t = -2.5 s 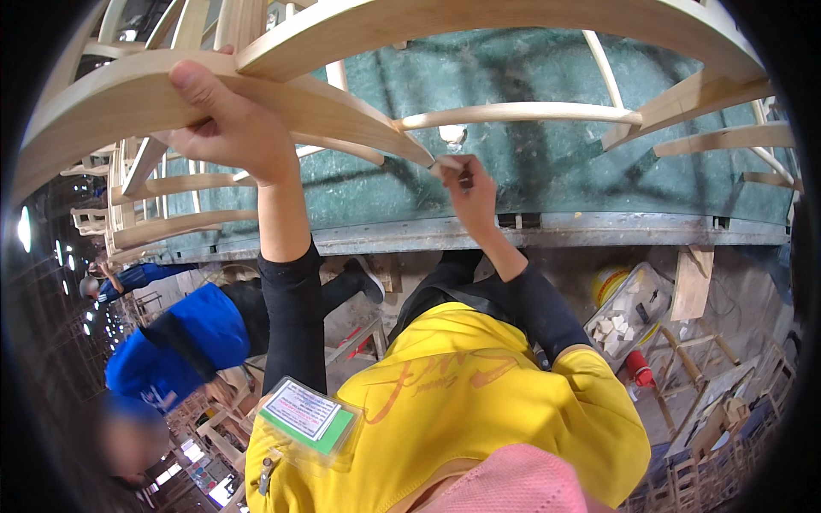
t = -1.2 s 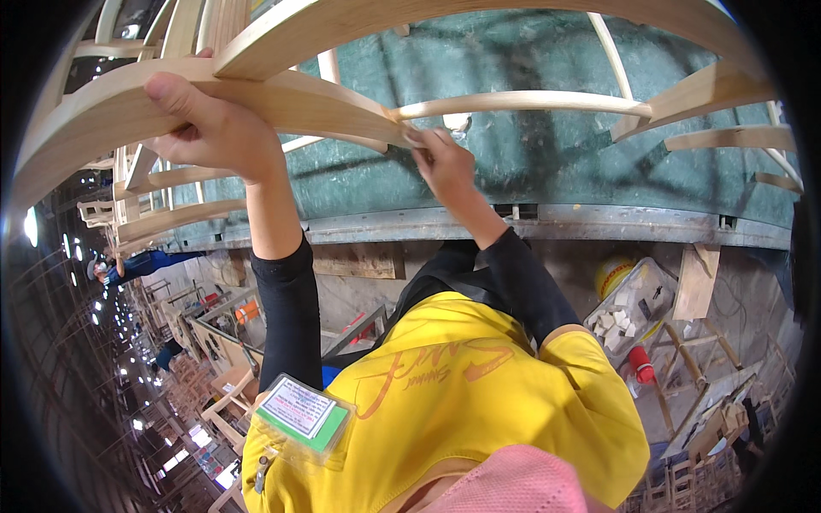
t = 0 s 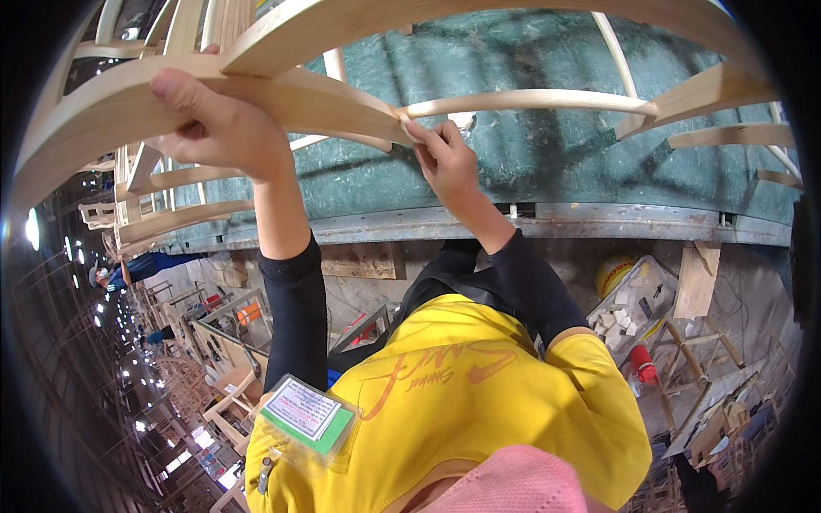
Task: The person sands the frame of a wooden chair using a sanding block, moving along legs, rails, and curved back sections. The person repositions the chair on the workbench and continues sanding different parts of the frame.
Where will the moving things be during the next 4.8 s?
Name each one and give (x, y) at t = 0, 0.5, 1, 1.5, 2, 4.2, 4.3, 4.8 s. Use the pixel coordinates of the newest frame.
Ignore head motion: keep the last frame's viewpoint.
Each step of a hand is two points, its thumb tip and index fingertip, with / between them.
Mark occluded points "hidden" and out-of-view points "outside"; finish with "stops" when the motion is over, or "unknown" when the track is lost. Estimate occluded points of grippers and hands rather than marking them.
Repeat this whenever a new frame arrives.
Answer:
wooden chair frame: (423, 58) (440, 45) (456, 41) (458, 24) outside outside outside hidden
small white sanding block: (410, 130) (396, 103) (423, 103) (422, 78) (419, 108) hidden hidden (447, 196)
left hand: (155, 84)/(165, 78) (160, 73)/(156, 77) (174, 53)/(176, 60) outside/(144, 8) unknown
right hand: (421, 148)/(413, 130) (415, 120)/(407, 107) (434, 119)/(431, 95) (430, 94)/(429, 78) (434, 119)/(430, 103) unknown

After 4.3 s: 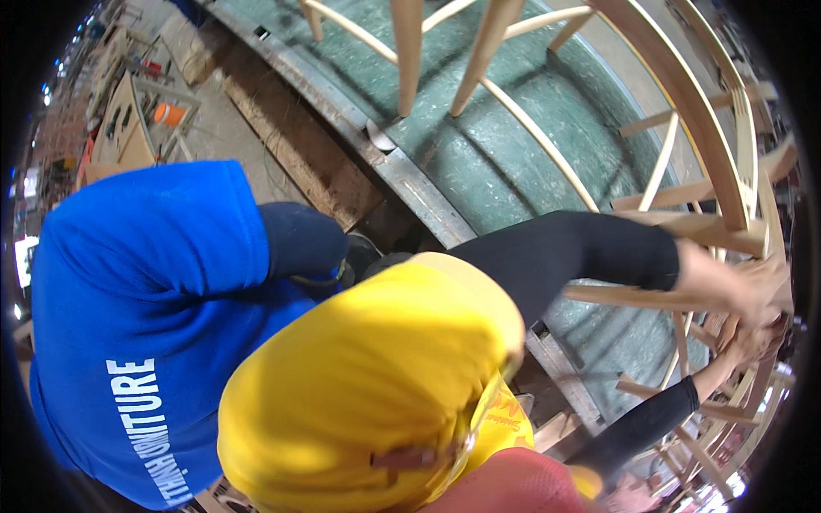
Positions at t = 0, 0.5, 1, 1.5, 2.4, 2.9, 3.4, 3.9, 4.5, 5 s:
wooden chair frame: (731, 353) (736, 335) (744, 313) (738, 411) (721, 317) (722, 309) (723, 304) stops
gray folded sandpaper disc: (381, 136) (376, 133) (435, 167) (775, 348) (692, 393) (661, 395) (648, 397) (669, 425) (688, 410) (687, 400)
left hand: (755, 316)/(766, 283) (374, 139)/(359, 139) (407, 162)/(401, 162) (776, 332)/(780, 319) unknown
right hand: (771, 311)/(784, 314) (778, 328)/(784, 332) (757, 318)/(762, 311) (777, 353)/(771, 319) (675, 359)/(683, 357) (648, 368)/(644, 366) (633, 377)/(639, 368) (670, 403)/(667, 385) (692, 389)/(686, 375) (687, 382)/(683, 365)

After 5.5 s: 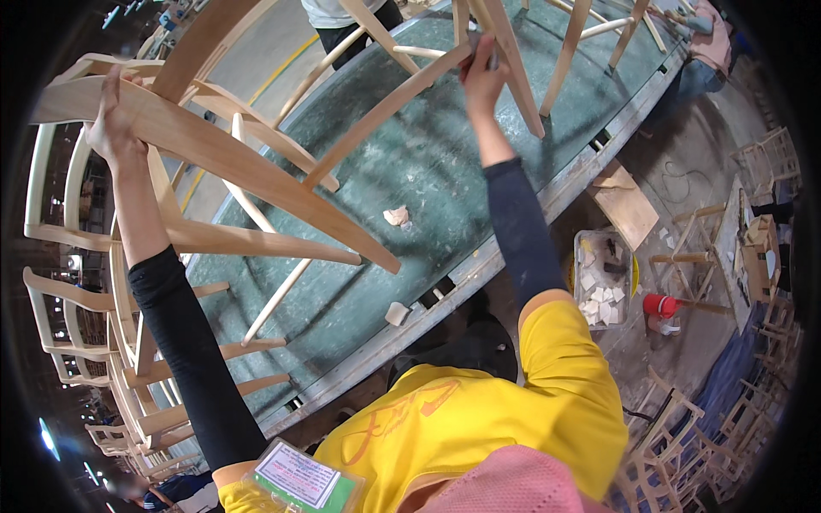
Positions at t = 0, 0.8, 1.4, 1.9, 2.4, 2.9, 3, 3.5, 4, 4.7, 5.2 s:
wooden chair frame: (289, 90) (286, 94) (289, 97) (309, 83) (271, 23) (310, 41) (313, 42) (343, 126) (222, 209) (175, 225) (175, 225)
gray folded sandpaper disc: (480, 49) (432, 81) (449, 70) (437, 89) (473, 239) (461, 261) (457, 262) (476, 274) (462, 267) (565, 237) outside
left hand: (119, 70)/(120, 77) (119, 69)/(110, 75) (122, 62)/(110, 73) (104, 71)/(100, 83) (119, 70)/(115, 79) (113, 93)/(114, 96) (112, 100)/(112, 105) (202, 160)/(173, 163) (328, 226)/(226, 204) (383, 349)/(385, 337) (361, 325)/(360, 313)
right hand: (480, 39)/(462, 55) (428, 62)/(423, 89) (451, 50)/(441, 80) (427, 73)/(428, 107) (479, 222)/(464, 244) (463, 255)/(452, 269) (456, 256)/(446, 271) (472, 265)/(463, 280) (452, 255)/(449, 269) (559, 228)/(551, 192) outside

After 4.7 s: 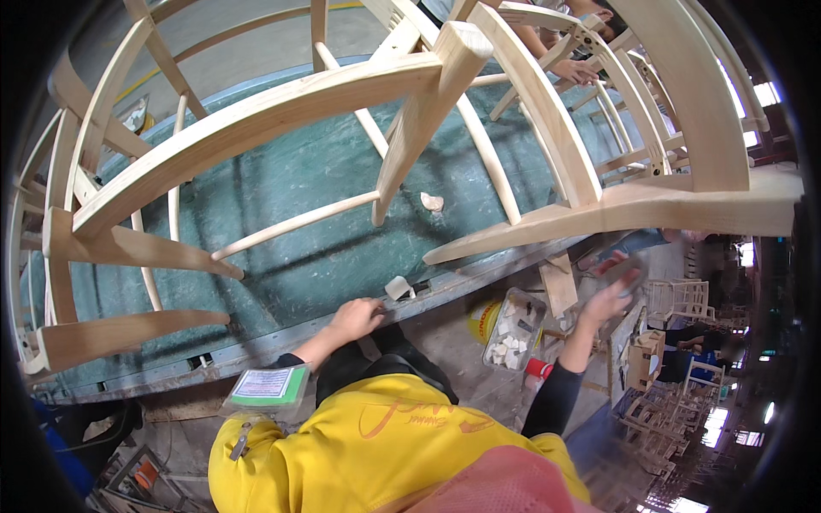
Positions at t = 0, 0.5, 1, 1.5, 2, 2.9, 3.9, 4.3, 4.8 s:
small white sanding block: (398, 287) (398, 287) (398, 287) (398, 287) (404, 288) (401, 237) (336, 302) (297, 322) (273, 336)
gray folded sandpaper disc: (625, 276) (651, 126) (667, 147) (686, 159) (696, 155) (687, 139) (446, 292) (338, 286) (298, 313)
cream putty lump in plastic wrap: (432, 201) (432, 201) (432, 201) (432, 201) (432, 201) (409, 232) (344, 292) (318, 300) (284, 325)
left hand: (381, 318)/(381, 307) (368, 287)/(367, 275) (399, 275)/(400, 264) (397, 267)/(397, 257) (404, 291)/(401, 281) (402, 240)/(398, 231) (344, 302)/(337, 296) (303, 323)/(315, 304) (274, 343)/(285, 331)
right hand: (635, 270)/(618, 255) (646, 116)/(626, 118) (674, 133)/(648, 133) (698, 146)/(674, 140) (705, 145)/(681, 132) (698, 139)/(668, 120) (447, 285)/(444, 274) (330, 295)/(334, 290) (296, 330)/(302, 303)

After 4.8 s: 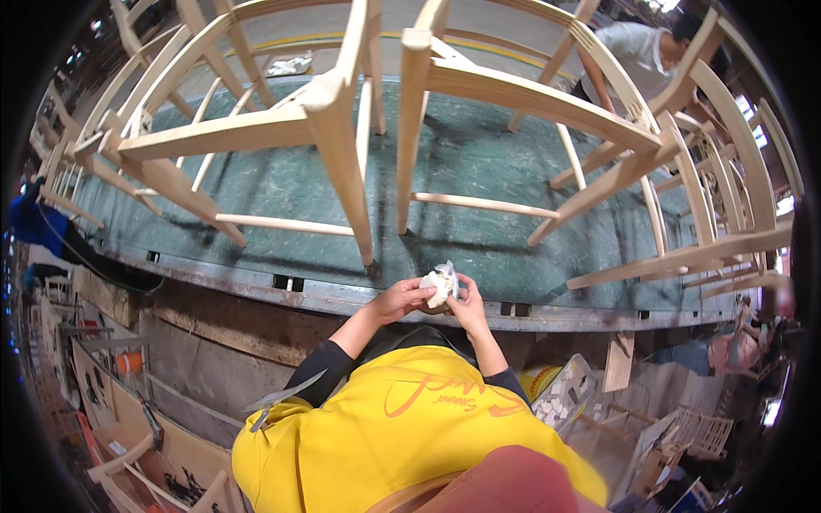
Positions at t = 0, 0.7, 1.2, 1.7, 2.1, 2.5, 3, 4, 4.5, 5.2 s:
wooden chair frame: (532, 103) (532, 103) (532, 103) (532, 103) (532, 103) (532, 103) (532, 103) (555, 115) (507, 119) (463, 82)
wooden chair frame: (231, 128) (231, 128) (231, 128) (253, 112) (224, 126) (187, 131) (190, 116) (175, 107) stops
gray folded sandpaper disc: (450, 281) (429, 268) (412, 258) (370, 250) (360, 242) (314, 223) (303, 209) hidden hidden (490, 189)
cream putty lump in plastic wrap: (441, 282) (462, 262) (432, 245) (373, 246) (354, 242) (299, 216) (301, 205) (417, 183) (410, 222) (515, 179)
left hand: (433, 290)/(444, 286) (445, 274)/(442, 259) (304, 203)/(269, 191) (177, 158)/(145, 162) (172, 162)/(165, 163) (145, 174)/(140, 177) (144, 184)/(140, 184) (424, 17)/(407, 9) outside (383, 32)/(354, 36)
right hand: (444, 294)/(455, 275) (454, 251)/(449, 246) (421, 246)/(418, 237) (374, 248)/(382, 230) (365, 241)/(372, 240) (314, 217)/(317, 216) (299, 215)/(308, 194) (423, 202)/(436, 189) (423, 242)/(431, 227) (501, 187)/(495, 172)

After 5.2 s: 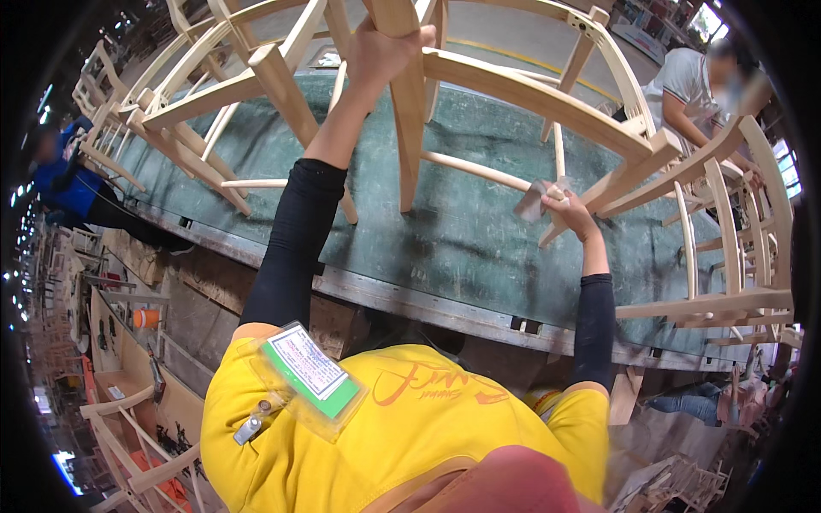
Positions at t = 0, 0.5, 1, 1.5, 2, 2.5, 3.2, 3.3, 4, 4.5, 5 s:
small white sanding block: hidden (504, 282) (476, 298) (488, 295) (440, 260) (445, 266) (457, 252) (454, 253) (437, 256) (451, 254) (415, 205)
gray folded sandpaper disc: (531, 201) (489, 257) (461, 277) (433, 239) stops
cream putty lump in plastic wrap: (555, 194) (519, 265) (489, 280) (497, 273) (508, 280) (508, 284) (509, 274) (503, 271) (460, 267) (480, 259) (632, 203)
left hand: (436, 33)/(406, 34) (480, 247)/(469, 216) (457, 279)/(453, 275) (480, 283)/(478, 268) (443, 267)/(444, 257) (450, 272)/(450, 263) (461, 264)/(462, 245) (456, 266)/(458, 244) (422, 269)/(445, 243) (450, 245)/(449, 244) (408, 196)/(413, 196)
right hand: (542, 200)/(538, 184) (503, 260)/(500, 262) (473, 278)/(470, 278) (498, 275)/(493, 264) (514, 270)/(503, 266) (517, 283)/(519, 281) (502, 269)/(505, 272) (496, 264)/(500, 266) (447, 260)/(454, 266) (467, 255)/(478, 256) (627, 186)/(637, 183)

